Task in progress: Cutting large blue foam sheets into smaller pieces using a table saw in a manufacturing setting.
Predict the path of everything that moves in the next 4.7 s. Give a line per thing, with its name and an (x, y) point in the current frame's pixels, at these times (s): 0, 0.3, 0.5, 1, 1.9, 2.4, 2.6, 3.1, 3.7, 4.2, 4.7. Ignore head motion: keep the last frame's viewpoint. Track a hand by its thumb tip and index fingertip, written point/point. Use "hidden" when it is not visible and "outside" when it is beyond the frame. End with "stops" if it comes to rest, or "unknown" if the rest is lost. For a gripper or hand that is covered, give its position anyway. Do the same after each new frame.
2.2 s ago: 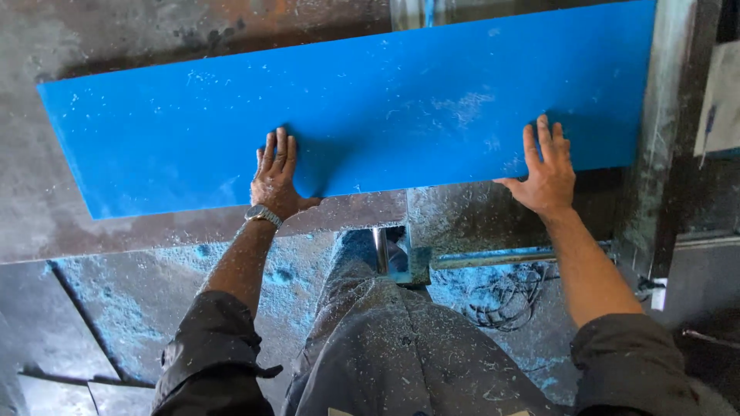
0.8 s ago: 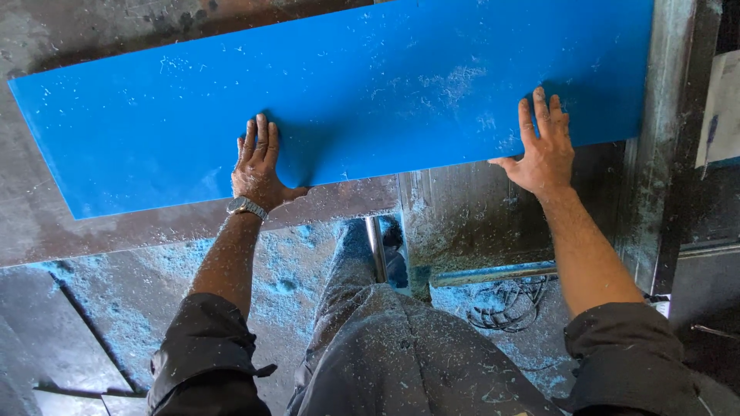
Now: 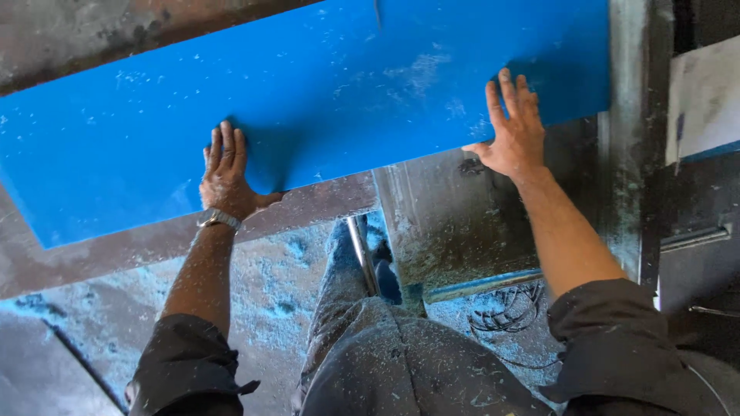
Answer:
blue foam sheet: (306, 98) (304, 92) (302, 90) (304, 93) (297, 92) (208, 88) (196, 78) (168, 52) (174, 69) (161, 95) (175, 138)
cut blue foam panel: hidden hidden hidden hidden hidden (508, 31) (501, 9) hidden hidden hidden hidden
left hand: (282, 199)/(236, 130) (279, 197)/(231, 127) (278, 195)/(229, 125) (281, 190)/(233, 115) (274, 178)/(223, 100) (269, 149)/(216, 65) (265, 143)/(213, 58) (229, 131)/(178, 59) outside (190, 154)/(209, 152) (222, 193)/(236, 177)
right hand: (468, 147)/(492, 83) (463, 146)/(488, 78) (464, 144)/(487, 76) (471, 136)/(496, 67) (472, 118)/(500, 49) (473, 85)/(502, 5) (476, 61)/outside (512, 15)/outside (473, 254)/(502, 230) (473, 235)/(507, 216) (455, 253)/(470, 241)

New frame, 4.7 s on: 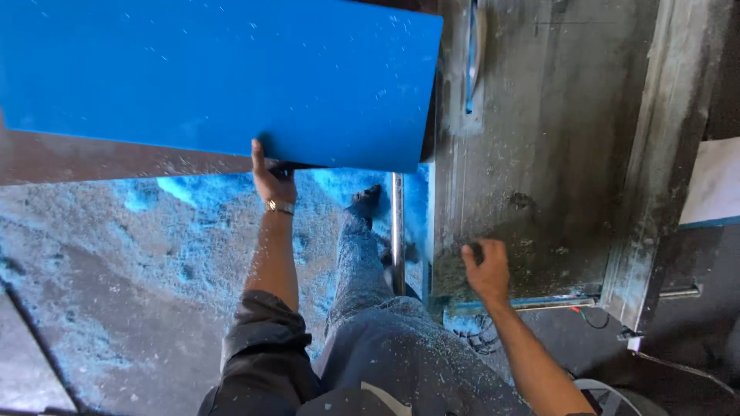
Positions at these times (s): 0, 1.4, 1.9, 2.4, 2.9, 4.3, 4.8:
blue foam sheet: (220, 79) (398, 206) (443, 173) (438, 165) (428, 166) (446, 175) (446, 170)
left hand: (254, 146)/(267, 135) (249, 265)/(261, 252) (307, 235)/(321, 225) (314, 233)/(318, 243) (268, 193)/(245, 201) (357, 252)/(347, 195) (353, 249)/(342, 191)
right hand: (464, 250)/(478, 241) (574, 242)/(556, 232) (569, 214)/(556, 230) (563, 213)/(547, 232) (553, 215)/(543, 228) (508, 236)/(539, 196) (507, 233)/(539, 194)

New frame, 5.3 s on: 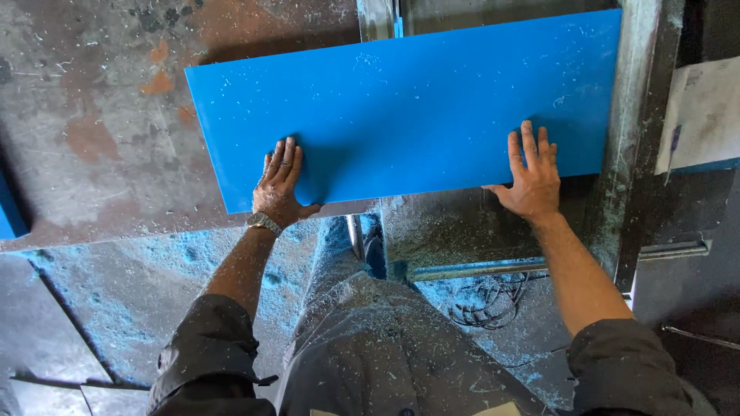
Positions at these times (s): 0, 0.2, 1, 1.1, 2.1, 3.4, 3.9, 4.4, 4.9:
blue foam sheet: (408, 113) (407, 111) (400, 107) (400, 107) (406, 100) (408, 95) (403, 98) (406, 101) (306, 112)
left hand: (319, 209)/(297, 147) (319, 208)/(296, 146) (314, 203)/(293, 142) (313, 201)/(292, 141) (313, 197)/(289, 135) (315, 189)/(289, 122) (313, 187)/(285, 119) (311, 182)/(284, 113) (311, 177)/(285, 107)
right hand: (483, 182)/(513, 135) (483, 182)/(512, 133) (479, 182)/(510, 128) (479, 182)/(510, 129) (479, 179)/(510, 123) (482, 168)/(517, 109) (483, 162)/(516, 105) (486, 156)/(520, 100) (490, 150)/(525, 93)

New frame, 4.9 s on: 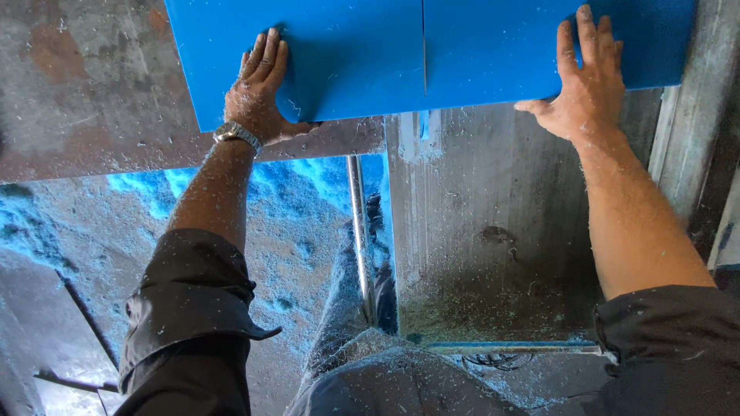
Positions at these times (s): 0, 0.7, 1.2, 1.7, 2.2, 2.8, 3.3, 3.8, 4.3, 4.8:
blue foam sheet: (306, 49) (282, 20) (288, 27) (288, 79) (287, 119) (359, 264) (462, 281) (522, 270) (544, 206) (555, 187)
left hand: (312, 132)/(283, 42) (295, 109)/(260, 23) (273, 145)/(250, 116) unknown
right hand: (521, 106)/(568, 28) outside (540, 198)/(570, 179) (432, 299)/(451, 282) (321, 190)/(331, 197) (415, 296)/(415, 292) (523, 370)/(503, 347) (598, 341)/(583, 334) (622, 275)/(610, 283) (579, 267)/(570, 269)

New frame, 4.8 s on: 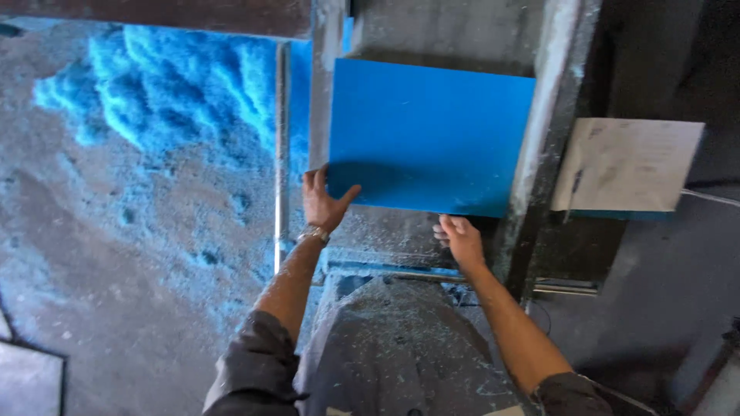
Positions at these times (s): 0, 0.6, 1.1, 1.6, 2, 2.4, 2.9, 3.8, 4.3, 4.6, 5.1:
blue foam sheet: (428, 136) (421, 135) (417, 129) (421, 125) (422, 116) (420, 105) (421, 93) (430, 62) (441, 41) (446, 22) outside
left hand: (351, 186)/(324, 166) (343, 184)/(320, 163) (345, 183)/(316, 156) (402, 191)/(427, 140) (404, 181)/(424, 129) (403, 180)/(424, 122) (406, 167)/(426, 110) (414, 149)/(435, 81) (421, 123)/(444, 58) (428, 114)/(451, 43) (430, 96)/(455, 18)
right hand: (444, 218)/(440, 223) (428, 214)/(434, 218) (412, 219)/(429, 217) (412, 201)/(434, 145) (412, 195)/(433, 135) (411, 186)/(430, 126) (411, 177)/(432, 115) (419, 152)/(441, 86) (428, 132)/(452, 65) (433, 116)/(458, 48) (436, 96)/(463, 21)

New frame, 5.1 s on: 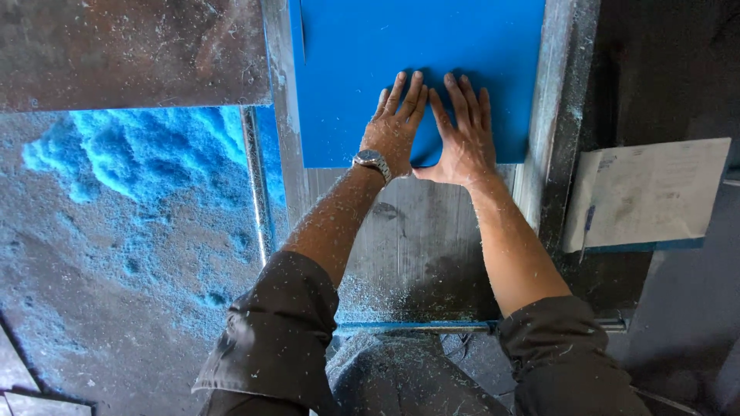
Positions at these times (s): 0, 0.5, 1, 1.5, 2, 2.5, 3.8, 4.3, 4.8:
blue foam sheet: (416, 69) (414, 47) (407, 10) outside outside outside stops
left hand: (408, 169)/(424, 87) (405, 138)/(423, 55) (406, 89)/(418, 18) (412, 32)/outside outside (377, 279)/(377, 256) outside outside outside
right hand: (415, 168)/(434, 92) (415, 143)/(432, 61) (408, 115)/(426, 21) (406, 83)/outside (412, 3)/outside outside outside outside outside

